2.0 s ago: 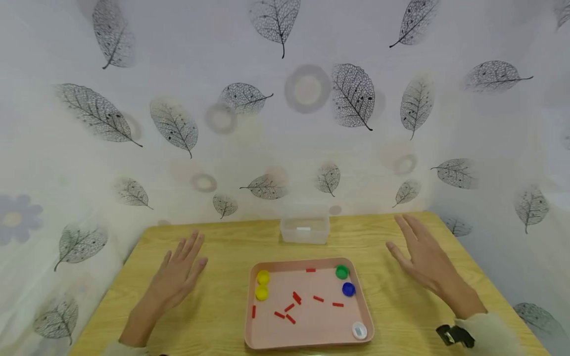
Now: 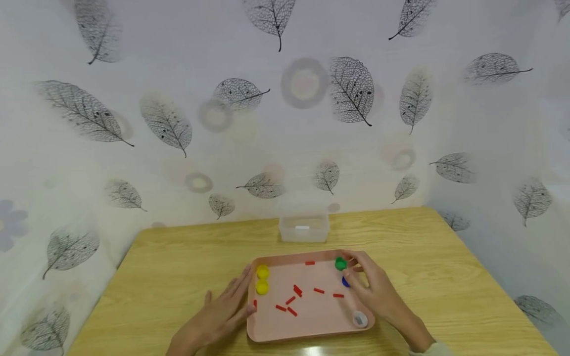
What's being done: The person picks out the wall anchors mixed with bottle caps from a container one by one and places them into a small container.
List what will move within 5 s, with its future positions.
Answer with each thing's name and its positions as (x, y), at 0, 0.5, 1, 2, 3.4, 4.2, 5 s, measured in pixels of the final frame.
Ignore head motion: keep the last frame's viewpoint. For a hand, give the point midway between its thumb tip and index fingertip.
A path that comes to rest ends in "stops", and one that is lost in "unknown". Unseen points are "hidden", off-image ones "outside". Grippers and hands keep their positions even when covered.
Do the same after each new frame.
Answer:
red wall anchor: (338, 296) (338, 296) (338, 296) hidden (324, 234) (313, 213) hidden
right hand: (342, 263) (336, 274) (335, 287) (334, 295) (324, 237) (314, 216) (311, 218)

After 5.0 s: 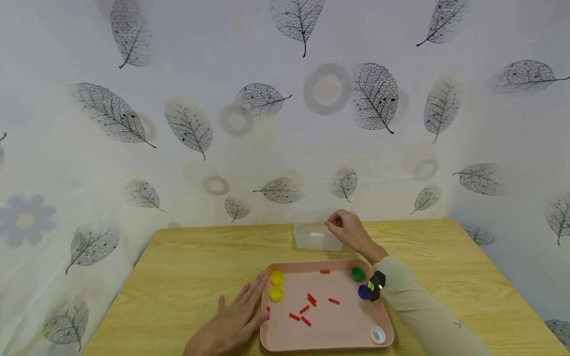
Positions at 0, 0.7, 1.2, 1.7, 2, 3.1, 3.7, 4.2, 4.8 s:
red wall anchor: (334, 301) (334, 301) (334, 301) (334, 301) (334, 301) (332, 300) (333, 301) (334, 294) (335, 276)
right hand: (328, 225) (333, 228) (341, 242) (339, 272) (336, 286) (333, 302) (334, 304) (335, 298) (336, 280)

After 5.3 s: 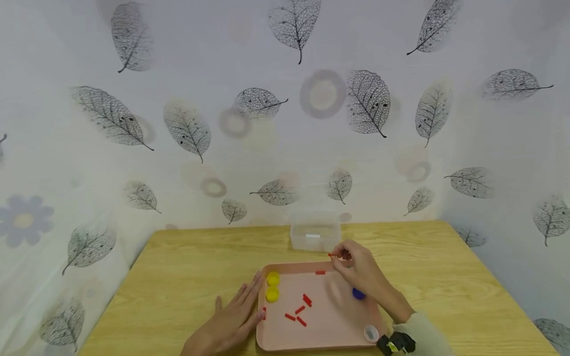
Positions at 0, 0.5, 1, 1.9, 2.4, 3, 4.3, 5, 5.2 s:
red wall anchor: (333, 255) (332, 240) (328, 228) (317, 219) hidden hidden hidden hidden hidden
right hand: (333, 258) (332, 243) (327, 231) (318, 222) (319, 224) (321, 227) (319, 277) stops

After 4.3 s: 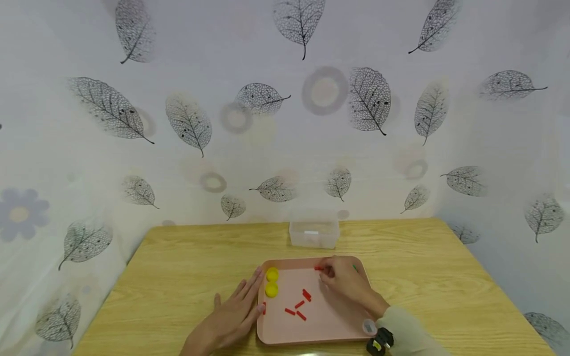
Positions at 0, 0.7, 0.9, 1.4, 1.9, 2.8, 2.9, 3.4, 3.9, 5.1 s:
red wall anchor: (319, 268) (318, 272) (316, 275) (315, 278) (315, 272) (326, 241) (327, 237) (322, 225) (316, 221) hidden
right hand: (318, 273) (318, 277) (318, 276) (317, 280) (317, 274) (330, 245) (329, 242) (324, 229) (318, 224) (316, 227)

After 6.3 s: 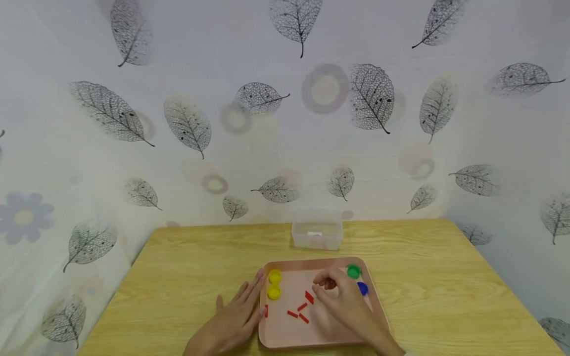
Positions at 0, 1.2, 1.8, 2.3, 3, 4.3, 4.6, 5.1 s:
red wall anchor: (304, 318) (303, 316) (303, 317) (302, 313) (309, 292) (326, 231) (324, 225) (322, 220)
right hand: (313, 287) (301, 319) (302, 323) (301, 317) (310, 296) (328, 234) (325, 228) (324, 223)

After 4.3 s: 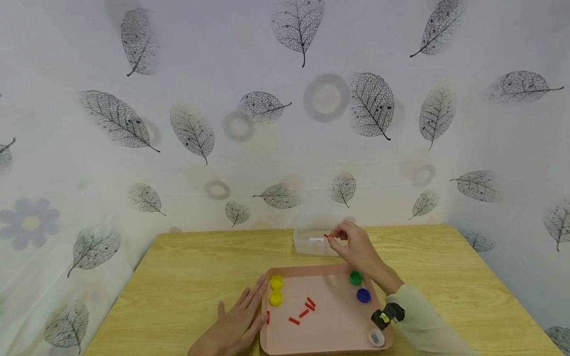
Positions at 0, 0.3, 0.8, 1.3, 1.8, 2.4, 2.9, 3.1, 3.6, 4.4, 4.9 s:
red wall anchor: (328, 236) (325, 231) (324, 225) (321, 225) (321, 238) stops
right hand: (330, 240) (327, 234) (325, 229) (323, 228) (323, 229) (323, 229) (325, 237) (326, 243) (328, 260) (314, 285) (311, 298)

